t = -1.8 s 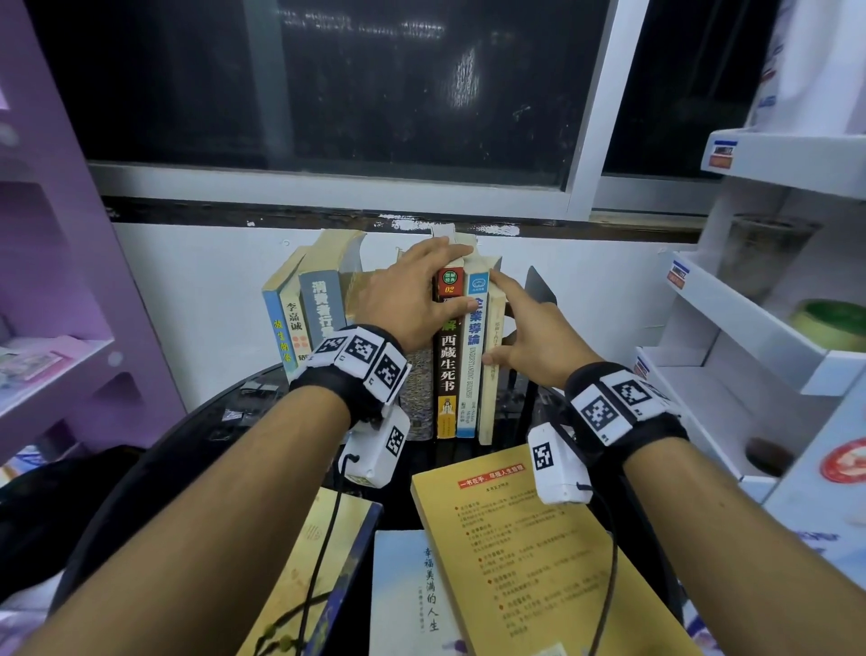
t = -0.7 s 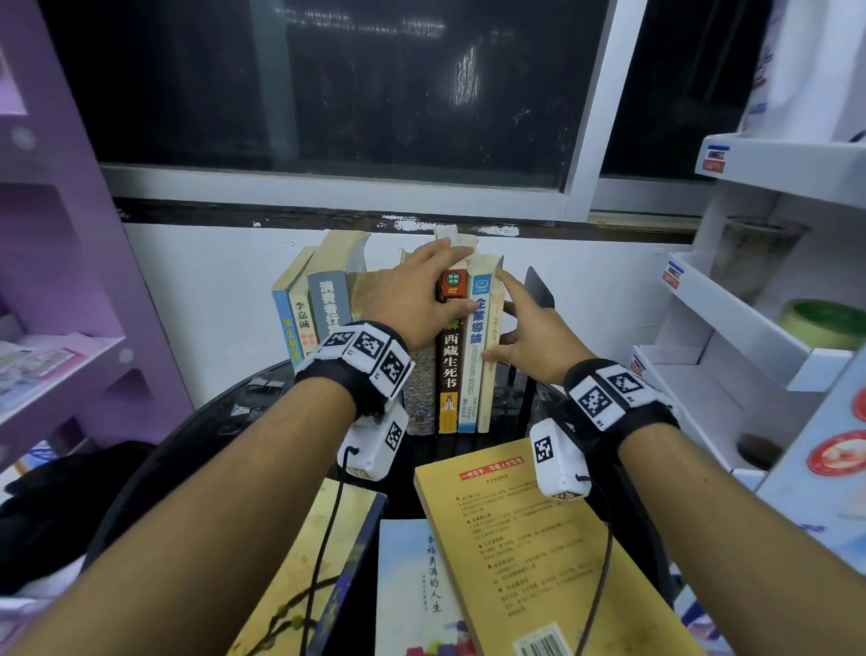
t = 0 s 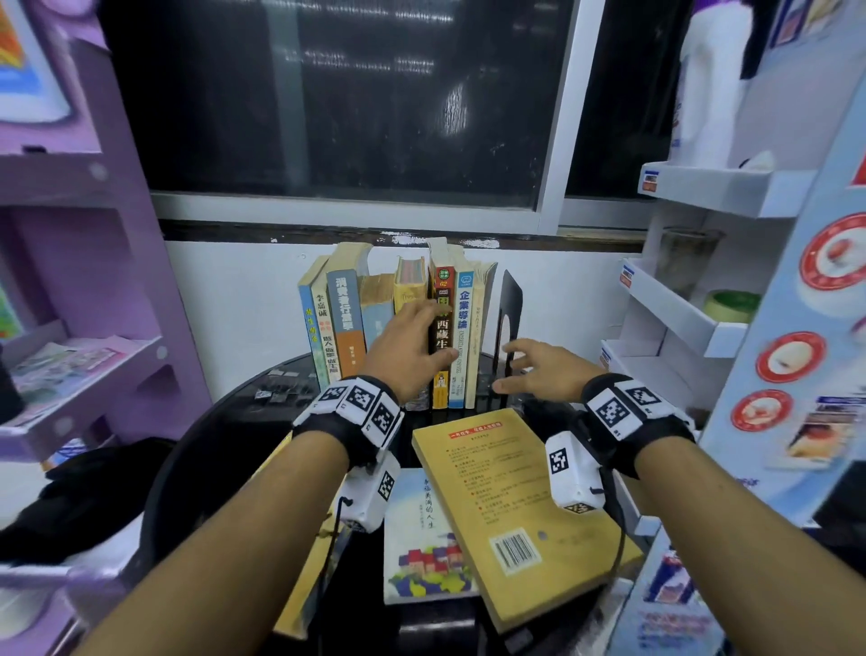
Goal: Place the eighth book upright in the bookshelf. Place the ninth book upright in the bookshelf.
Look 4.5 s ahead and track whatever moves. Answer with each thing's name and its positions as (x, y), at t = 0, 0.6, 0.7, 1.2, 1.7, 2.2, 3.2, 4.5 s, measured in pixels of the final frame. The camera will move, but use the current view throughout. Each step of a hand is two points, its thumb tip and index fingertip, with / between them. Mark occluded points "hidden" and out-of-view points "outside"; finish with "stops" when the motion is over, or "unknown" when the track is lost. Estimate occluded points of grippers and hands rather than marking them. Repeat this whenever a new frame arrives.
large yellow book with barcode: (517, 511) (513, 506) (512, 509) (508, 507) (503, 450) (501, 397) (544, 379) (497, 329)
left hand: (458, 347)/(449, 303) (468, 442)/(434, 413) (469, 451)/(431, 416) (464, 452)/(436, 403) (473, 383)/(452, 353) (475, 324)/(463, 289) (492, 279)/(472, 246) (481, 295)/(480, 281)
right hand: (492, 385)/(503, 345) (505, 460)/(515, 438) (514, 467)/(519, 449) (518, 475)/(522, 436) (512, 411)/(535, 367) (550, 344)/(555, 299) (564, 309)/(562, 264) (499, 278)/(506, 248)

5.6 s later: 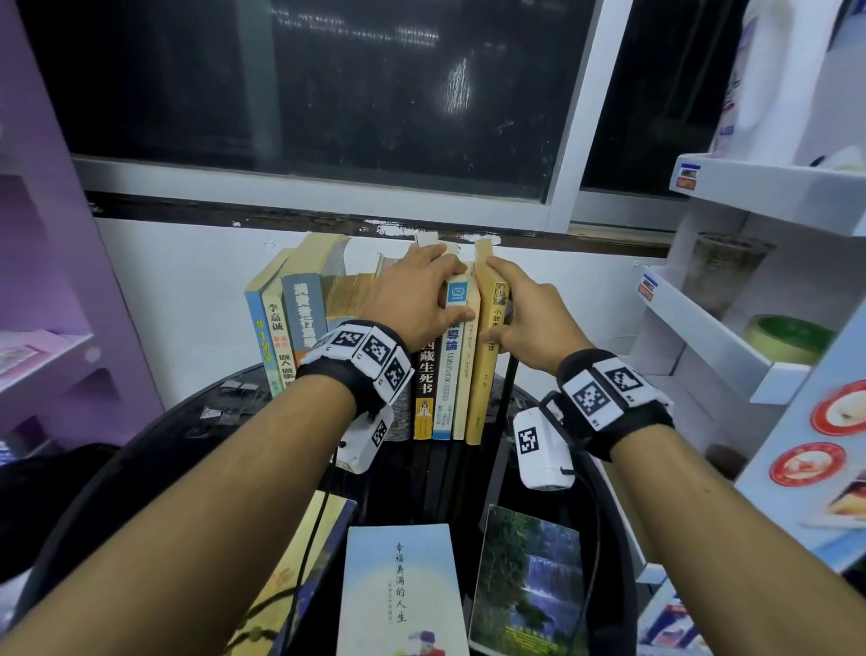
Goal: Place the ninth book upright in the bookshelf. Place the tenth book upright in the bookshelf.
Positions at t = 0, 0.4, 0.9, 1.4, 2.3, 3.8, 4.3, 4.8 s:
pale blue book with colorful houses: (401, 595) (401, 595) (401, 595) (401, 595) (401, 595) (408, 570) (470, 490) (529, 425)
left hand: (473, 308)/(461, 264) (472, 307)/(461, 263) (473, 308)/(462, 264) (466, 303)/(458, 265) (418, 482)/(418, 434) (392, 557)/(380, 504) (461, 447)/(449, 401) (480, 305)/(468, 248)
right hand: (482, 333)/(487, 257) (479, 328)/(481, 254) (474, 337)/(485, 253) (473, 334)/(489, 258) (433, 511)/(445, 441) (419, 584)/(425, 497) (501, 466)/(491, 439) (555, 403)/(551, 379)

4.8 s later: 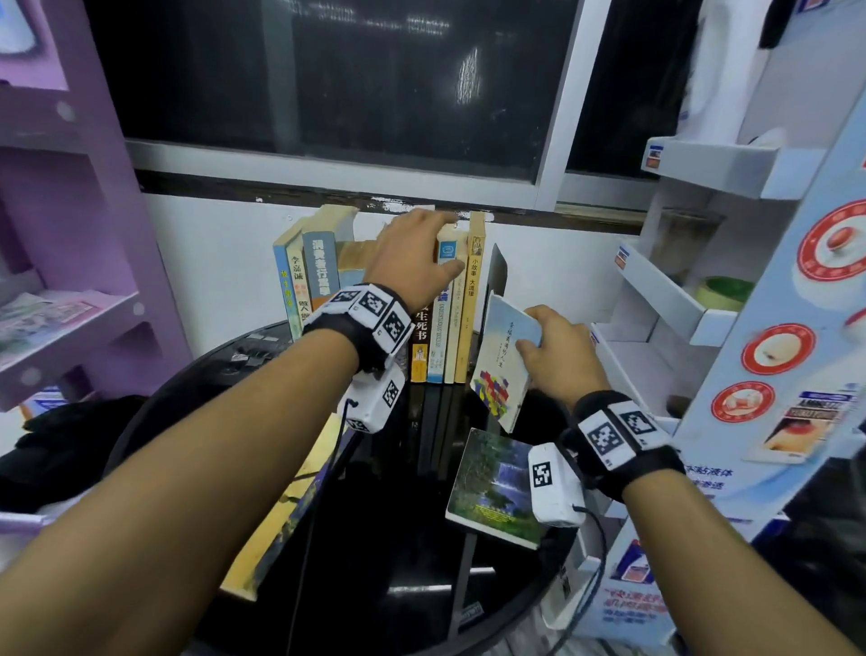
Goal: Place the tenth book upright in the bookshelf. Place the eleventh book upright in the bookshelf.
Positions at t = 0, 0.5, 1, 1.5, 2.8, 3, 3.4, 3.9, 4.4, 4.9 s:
pale blue book with colorful houses: (505, 361) (489, 339) (478, 331) stops
small green waterfall book: (498, 487) (498, 487) (498, 487) (498, 487) (498, 487) (498, 487) (498, 487) (497, 488) (496, 475) (490, 427)
left hand: (462, 255)/(453, 209) (480, 266)/(476, 223) (468, 264)/(468, 230) (467, 262)/(466, 229) (455, 281)/(468, 248) (463, 317)/(477, 299) (497, 438)/(490, 403) (492, 480)/(485, 426) (487, 474)/(482, 412) (480, 418)/(479, 369)
right hand: (522, 337)/(521, 321) (501, 319)/(502, 301) (477, 316)/(480, 293) (470, 332)/(468, 290) (482, 378)/(481, 342) (486, 414)/(491, 380) (500, 481)/(513, 435) (502, 504)/(516, 445) (498, 492)/(511, 419) (505, 411)/(509, 388)

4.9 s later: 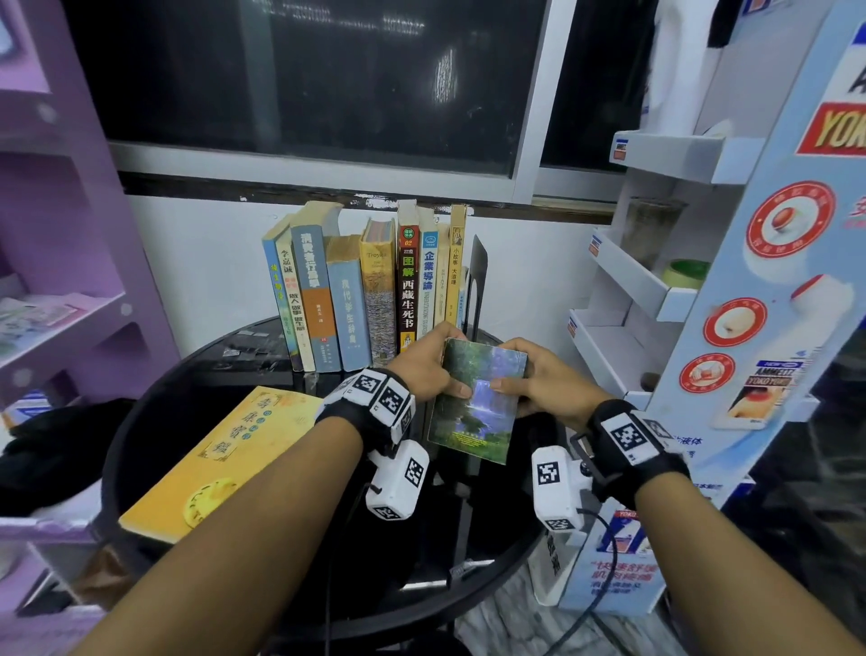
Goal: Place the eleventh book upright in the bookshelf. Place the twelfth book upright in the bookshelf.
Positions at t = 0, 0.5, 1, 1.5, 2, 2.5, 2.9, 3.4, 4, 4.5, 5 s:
small green waterfall book: (476, 400) (478, 356) (494, 333) (475, 324) (465, 322) (464, 324) stops
yellow book with gold medallion: (230, 460) (230, 460) (230, 460) (230, 460) (230, 460) (230, 460) (230, 460) (230, 460) (230, 460) (230, 460) (226, 483)
left hand: (467, 394)/(464, 350) (470, 345)/(461, 306) (455, 239)/(460, 208) (455, 259)/(458, 214) (453, 261)/(451, 219) (453, 260)/(449, 221) (453, 259)/(449, 220) (454, 259)/(452, 218) (439, 278)/(443, 236) (360, 363)/(349, 323) (275, 438)/(247, 397)
right hand: (489, 386)/(492, 366) (492, 345)/(485, 328) (505, 321)/(498, 303) (471, 318)/(472, 295) (458, 325)/(458, 288) (462, 332)/(460, 285) (462, 327)/(460, 282) (455, 336)/(459, 285) (462, 337)/(470, 302) (392, 381)/(405, 354) (299, 428)/(335, 385)

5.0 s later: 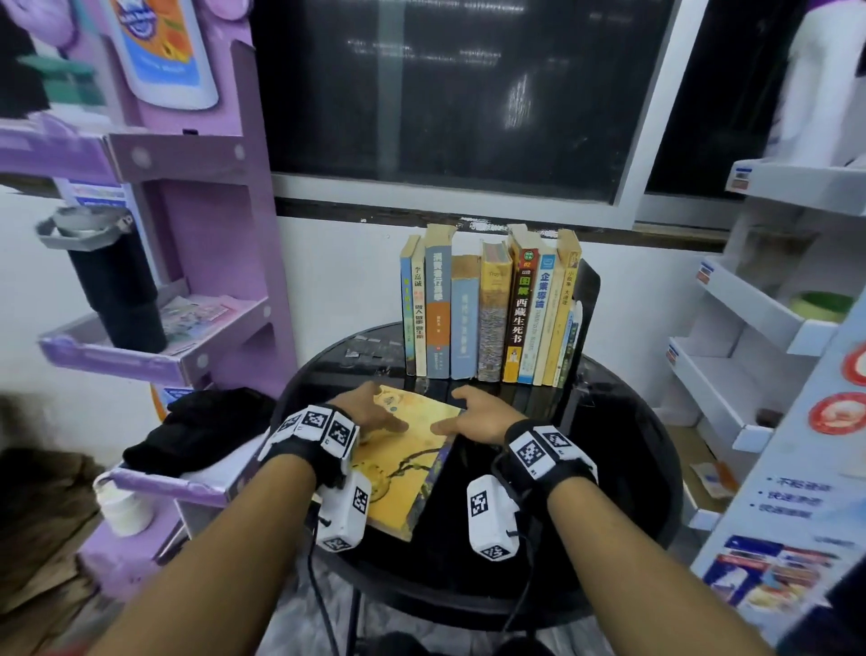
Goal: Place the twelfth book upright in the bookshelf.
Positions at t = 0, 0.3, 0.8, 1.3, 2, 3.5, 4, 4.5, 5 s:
yellow book with gold medallion: (395, 460) (397, 460) (396, 467) (432, 431) (525, 393) (674, 263) (663, 250) (659, 241) (622, 246)
left hand: (404, 431)/(375, 393) (399, 446)/(379, 389) (396, 447)/(385, 387) (429, 381)/(420, 367) (518, 343)/(504, 307) (594, 316)/(590, 251) (591, 316)/(584, 259) (576, 320)/(575, 260) (575, 322)/(575, 263)
right hand: (429, 424)/(453, 390) (427, 441)/(455, 408) (433, 448)/(453, 405) (471, 408)/(480, 357) (560, 368)/(559, 314) (695, 233)/(723, 187) (689, 225)/(711, 184) (701, 225)/(723, 184) (638, 240)/(663, 194)

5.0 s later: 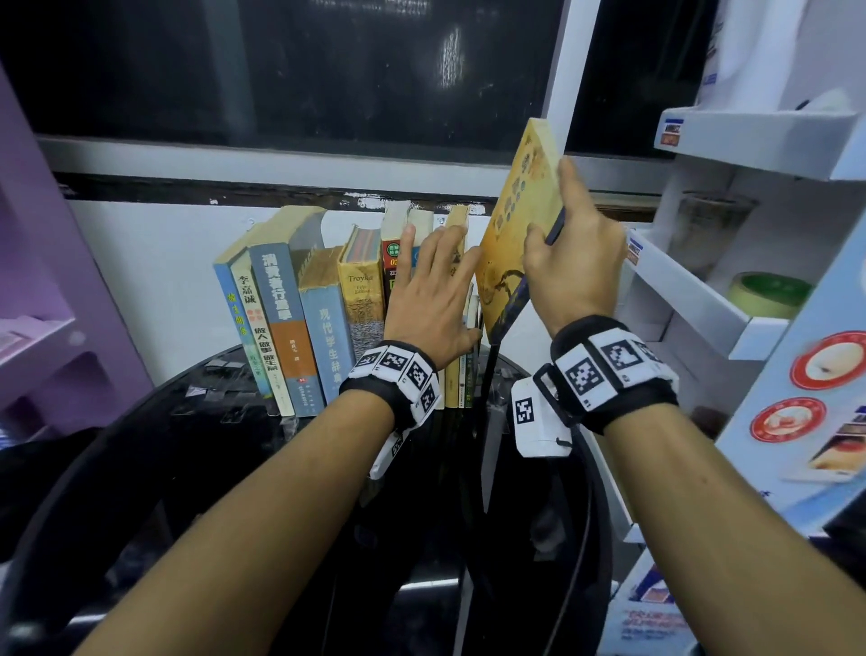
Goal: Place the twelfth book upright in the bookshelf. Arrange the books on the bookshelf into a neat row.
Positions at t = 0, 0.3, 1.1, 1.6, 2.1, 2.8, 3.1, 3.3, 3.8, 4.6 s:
yellow book with gold medallion: (521, 233) (504, 256) (491, 300) (489, 310) (487, 311) (488, 312) (485, 310) (491, 310) (489, 318) (488, 319)
left hand: (476, 332)/(470, 255) (475, 331)/(468, 256) (477, 335)/(469, 260) (473, 333)/(470, 261) (477, 324)/(461, 227) (483, 322)/(470, 232) (471, 322)/(471, 227) (452, 300)/(437, 216) (258, 261)/(206, 210) (264, 292)/(260, 264)
right hand: (541, 224)/(571, 155) (518, 250)/(538, 187) (496, 280)/(496, 237) (492, 291)/(493, 253) (488, 295)/(495, 250) (483, 299)/(492, 268) (477, 301)/(488, 260) (470, 301)/(503, 246) (466, 303)/(494, 274) (456, 312)/(482, 288)

